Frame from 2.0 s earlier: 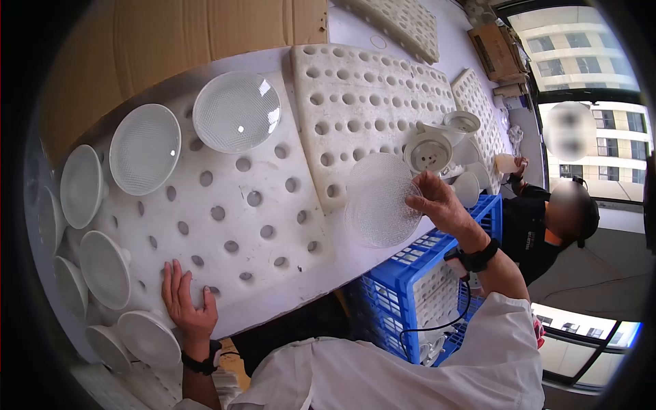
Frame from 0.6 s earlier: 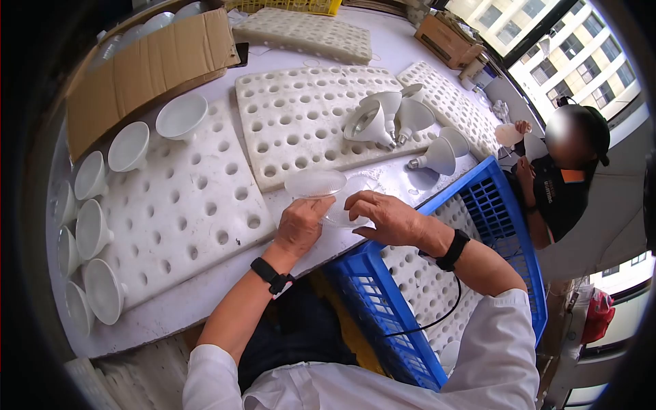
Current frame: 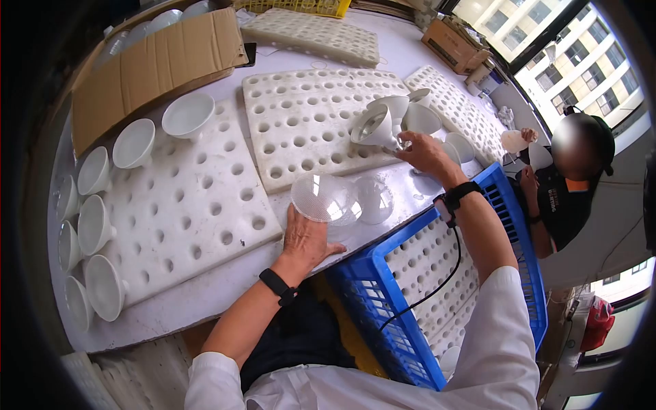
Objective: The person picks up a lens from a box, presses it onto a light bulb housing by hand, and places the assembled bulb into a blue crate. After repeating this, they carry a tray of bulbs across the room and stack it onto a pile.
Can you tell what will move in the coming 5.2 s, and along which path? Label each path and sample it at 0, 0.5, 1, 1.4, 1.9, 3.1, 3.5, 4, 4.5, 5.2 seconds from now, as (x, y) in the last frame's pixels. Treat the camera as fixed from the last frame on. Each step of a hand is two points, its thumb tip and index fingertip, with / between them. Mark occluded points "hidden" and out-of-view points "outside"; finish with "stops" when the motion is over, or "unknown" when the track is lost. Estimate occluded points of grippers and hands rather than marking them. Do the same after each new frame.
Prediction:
white bulb housing: (375, 128) (379, 115) (230, 292) (203, 322) (199, 332) (227, 344) (237, 353) (249, 349) (258, 360) (223, 339)
clear round lens: hidden hidden hidden (298, 213) (179, 385) (223, 366) (235, 376) (249, 367) (254, 378) (204, 342)
left hand: (343, 245)/(332, 199) (318, 266)/(297, 230) (253, 319)/(248, 299) (211, 346)/(201, 330) (207, 362)/(182, 341) (227, 389)/(228, 348) (256, 403)/(215, 342) (247, 384)/(230, 330) (217, 356)/(249, 340) (163, 324)/(223, 315)
right hand: (399, 153)/(401, 141) (382, 148)/(391, 135) (296, 265)/(282, 222) (310, 237)/(291, 179) (229, 395)/(145, 355) (248, 384)/(203, 337) (257, 376)/(215, 364) (271, 371)/(227, 362) (284, 378)/(231, 383) (246, 367)/(210, 306)

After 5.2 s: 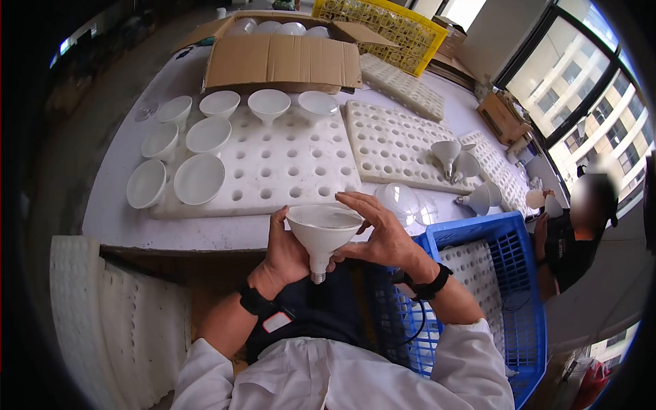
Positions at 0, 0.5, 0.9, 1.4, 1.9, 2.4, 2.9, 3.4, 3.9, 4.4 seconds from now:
white bulb housing: (323, 234) (335, 204) (330, 195) (328, 195) (272, 131) (266, 133) stops
white bulb housing: (446, 154) (446, 154) (446, 154) (446, 154) (446, 154) (446, 154) (444, 153) (363, 171) (300, 215) (303, 221)
clear round lens: (324, 216) (339, 192) (325, 187) (329, 193) (272, 129) (265, 132) stops
left hand: (283, 203)/(336, 212) (305, 179)/(331, 188) (302, 194)/(333, 194) (327, 198)/(325, 179) (272, 129)/(264, 125) (261, 131)/(255, 138) (288, 200)/(287, 194) (359, 213)/(352, 196) (310, 238)/(312, 223) (313, 244)/(310, 229)
right hand: (339, 254)/(339, 195) (338, 225)/(344, 184) (336, 210)/(351, 160) (338, 193)/(334, 175) (407, 156)/(403, 143) (455, 167)/(458, 166) (439, 168)/(445, 171) (370, 202)/(366, 204) (395, 201)/(405, 186) (393, 206)/(400, 184)

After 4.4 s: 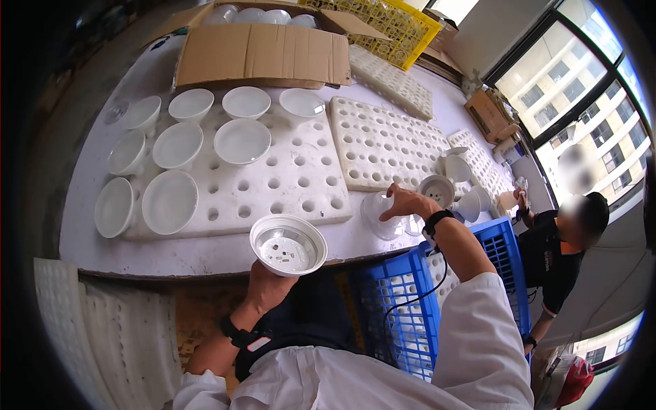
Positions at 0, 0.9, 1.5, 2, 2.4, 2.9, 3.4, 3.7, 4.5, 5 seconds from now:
white bulb housing: (288, 246) (289, 249) (326, 242) (332, 256) (337, 255) (343, 249) (340, 245) stops
clear round lens: (377, 209) (362, 204) (355, 234) (344, 251) (350, 249) (358, 244) (351, 241) (349, 243) (341, 232) (338, 232)
left hand: (300, 271)/(296, 253) (300, 272)/(296, 256) (321, 264)/(312, 240) (323, 274)/(316, 252) (330, 276)/(324, 251) (327, 274)/(321, 241) (360, 272)/(325, 219) (353, 266)/(327, 222) (330, 228)/(342, 225) (302, 215)/(342, 220)
right hand: (383, 220)/(390, 193) (363, 219)/(370, 185) (367, 279)/(349, 205) (361, 297)/(339, 222) (346, 292)/(340, 223) (346, 284)/(349, 219) (339, 275)/(348, 217) (339, 275)/(347, 217) (343, 266)/(347, 224) (350, 268)/(365, 203)

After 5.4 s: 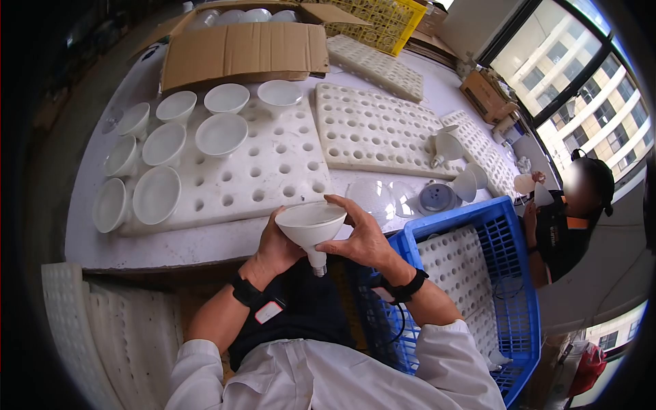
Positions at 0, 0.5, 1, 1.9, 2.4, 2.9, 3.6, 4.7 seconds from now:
white bulb housing: (312, 230) (304, 231) (231, 192) (221, 184) stops
white bulb housing: (438, 198) (438, 198) (438, 198) (423, 197) (422, 188) (347, 255) (295, 263) (310, 234)
clear round lens: (311, 215) (305, 229) (232, 191) (220, 183) stops
clear round lens: hidden hidden hidden hidden hidden hidden (351, 196) (323, 228)
left hand: (281, 201)/(315, 204) (298, 239)/(307, 216) (224, 205)/(223, 177) (199, 222)/(204, 215) (280, 252)/(280, 244) (348, 257)/(342, 213) (303, 284)/(295, 256) (309, 253)/(301, 223)
right hand: (318, 250)/(328, 195) (318, 259)/(302, 227) (336, 239)/(329, 201) (427, 176)/(424, 179) (438, 168)/(425, 172) (361, 239)/(346, 220) (354, 215)/(348, 177) (347, 259)/(318, 196)

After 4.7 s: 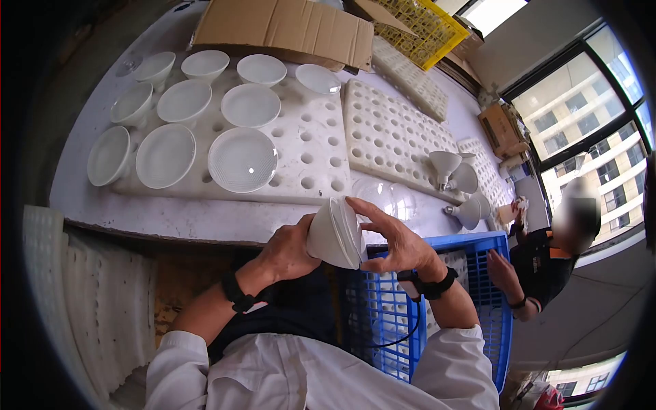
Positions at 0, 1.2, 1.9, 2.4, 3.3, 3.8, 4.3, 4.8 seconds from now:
white bulb housing: (332, 235) (337, 224) (338, 230) (339, 230) (348, 233) (366, 191) (309, 112) (322, 115)
clear round lens: (350, 232) (350, 221) (350, 229) (347, 227) (354, 218) (378, 181) (309, 110) (323, 114)
left hand: (323, 253)/(320, 220) (364, 257)/(329, 197) (358, 257)/(334, 197) (336, 225)/(341, 195) (314, 191)/(350, 208) (321, 193)/(344, 198) (299, 227)/(300, 216) (315, 229)/(316, 214)
right hand: (367, 268)/(351, 198) (338, 258)/(353, 200) (336, 262)/(355, 213) (338, 258)/(352, 207) (350, 256)/(362, 202) (362, 217)/(371, 166) (303, 137)/(307, 101) (420, 160)/(421, 166)

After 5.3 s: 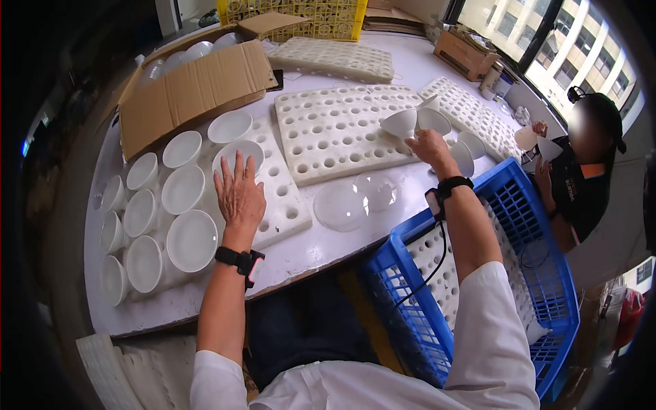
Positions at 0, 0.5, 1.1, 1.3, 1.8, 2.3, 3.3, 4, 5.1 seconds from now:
white bulb housing: (401, 125) (401, 125) (282, 216) (252, 259) (255, 287) (259, 285) (288, 272) (294, 265) (289, 277)
clear round lens: hidden hidden hidden hidden (328, 208) (327, 206) (288, 269) (292, 261) (295, 273)
left hand: (256, 185)/(249, 156) (250, 181)/(244, 152) (316, 244)/(305, 215) (284, 280)/(281, 258) (269, 307)/(261, 288) (268, 303)/(260, 284) (294, 292)/(285, 273) (301, 291)/(294, 267) (304, 304)/(276, 251)
right hand: (406, 139)/(415, 138) (402, 142)/(409, 139) (308, 246)/(302, 216) (302, 277)/(293, 246) (336, 227)/(321, 186) (334, 222)/(316, 175) (312, 309)/(275, 236) (304, 301)/(271, 236) (305, 303)/(275, 267)

